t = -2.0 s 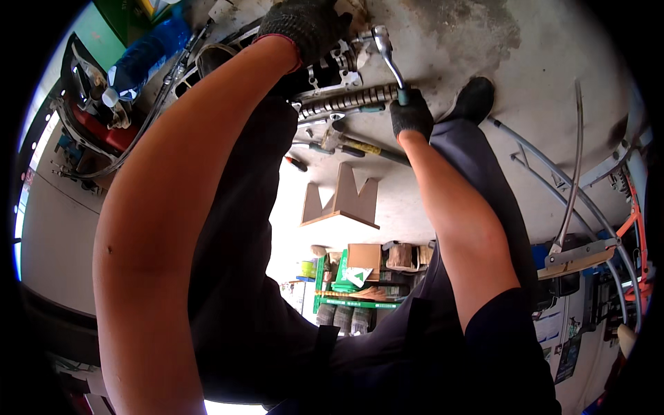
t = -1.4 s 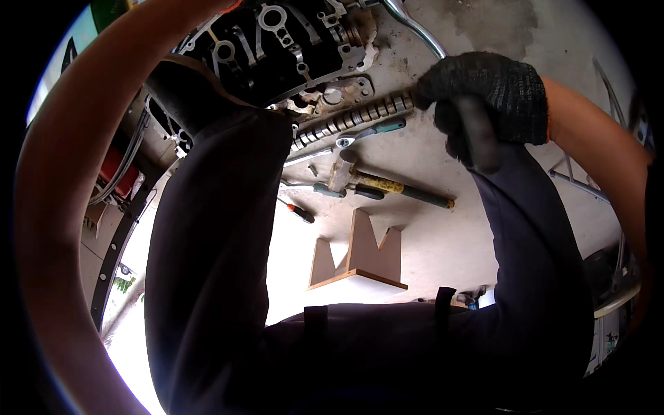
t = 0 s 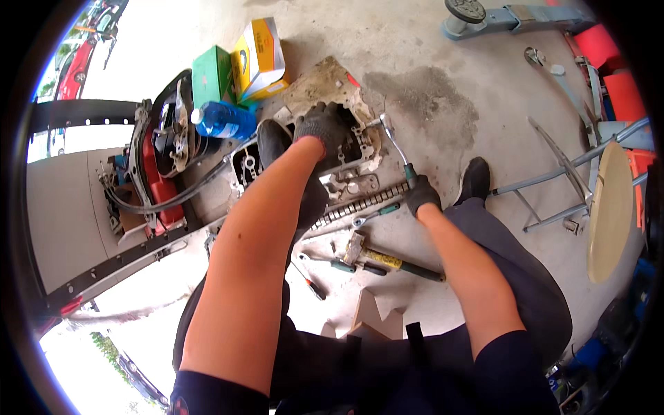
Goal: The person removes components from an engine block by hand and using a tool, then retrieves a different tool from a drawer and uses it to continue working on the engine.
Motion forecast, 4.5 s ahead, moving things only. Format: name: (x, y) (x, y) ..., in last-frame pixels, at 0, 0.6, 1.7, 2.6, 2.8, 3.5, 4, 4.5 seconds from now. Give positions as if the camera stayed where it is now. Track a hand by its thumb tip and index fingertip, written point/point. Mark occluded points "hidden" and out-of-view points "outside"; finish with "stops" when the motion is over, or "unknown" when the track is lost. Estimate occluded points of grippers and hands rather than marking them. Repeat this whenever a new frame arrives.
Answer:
left hand: (348, 124)/(338, 107) (346, 124)/(337, 103) (370, 141)/(368, 120) (354, 113)/(350, 100) (377, 135)/(373, 125) (381, 140)/(373, 118) (380, 136)/(370, 126) (377, 135)/(372, 124)
right hand: (409, 188)/(415, 181) (414, 190)/(430, 178) (414, 198)/(421, 185) (406, 162)/(407, 175) (399, 203)/(402, 198) (399, 156)/(395, 168) (396, 195)/(400, 188) (402, 177)/(409, 173)

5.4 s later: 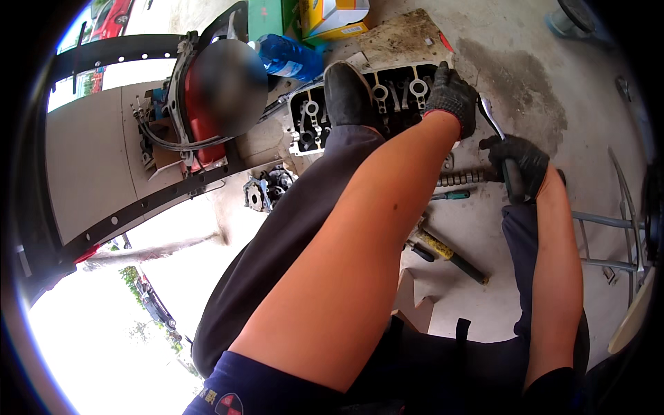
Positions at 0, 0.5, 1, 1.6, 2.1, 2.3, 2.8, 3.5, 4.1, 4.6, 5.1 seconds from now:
long chrome ratchet wrench with green-black grip: (502, 139) (499, 133) hidden hidden (492, 150) (486, 141) (482, 143) (498, 130) (504, 136) (490, 142) (489, 142)
left hand: (466, 110)/(465, 95) (467, 110)/(466, 95) (477, 106)/(472, 94) (477, 103)/(477, 102) (469, 105)/(468, 104) (469, 105)/(468, 105) (470, 110)/(467, 107) (471, 113)/(467, 99) (465, 113)/(459, 95) (469, 116)/(460, 94) (469, 111)/(463, 95)
right hand: (494, 148)/(488, 153) (507, 141)/(493, 141) (505, 149)/(495, 149) (497, 169)/(496, 159) (484, 167)/(487, 161) (479, 177)/(479, 165) (478, 198)/(470, 164) (481, 134)/(489, 153) (485, 133)/(479, 142) (475, 158)/(477, 156) (478, 148)/(479, 146)

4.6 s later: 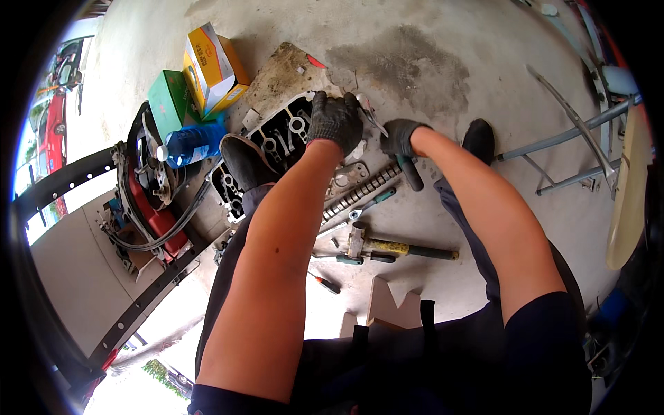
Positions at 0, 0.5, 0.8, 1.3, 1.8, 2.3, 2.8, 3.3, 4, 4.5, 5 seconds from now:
long chrome ratchet wrench with green-black grip: (387, 135) (385, 136) (386, 135) (373, 124) (401, 127) (431, 138) stops
small round metal plug: hidden hidden hidden hidden hidden hidden hidden hidden (386, 135) (391, 128) (387, 244)
left hand: (362, 120)/(346, 104) (358, 116)/(347, 104) (357, 115)/(347, 102) (323, 106)/(332, 104) (332, 120)/(327, 114) (352, 126)/(327, 113) (322, 81)/(311, 92) (324, 79)/(314, 87) (317, 81)/(310, 93) (319, 82)/(302, 75) (254, 184)/(232, 145)
right hand: (384, 155)/(388, 151) (383, 145)/(386, 141) (385, 136)/(392, 135) (356, 122)/(359, 133) (383, 105)/(385, 120) (415, 125)/(425, 122) (329, 104)/(339, 113) (343, 115)/(343, 117) (388, 135)/(381, 128) (394, 135)/(380, 122) (393, 276)/(352, 217)

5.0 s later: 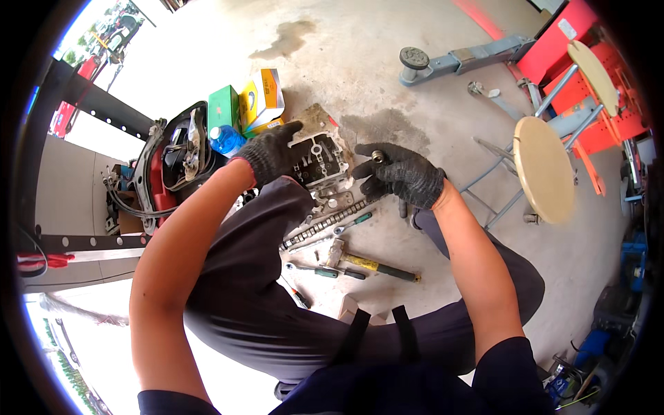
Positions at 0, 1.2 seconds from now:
left hand: (301, 148)/(295, 126) (233, 211)/(233, 201)
right hand: (381, 167)/(361, 150) (410, 184)/(418, 183)

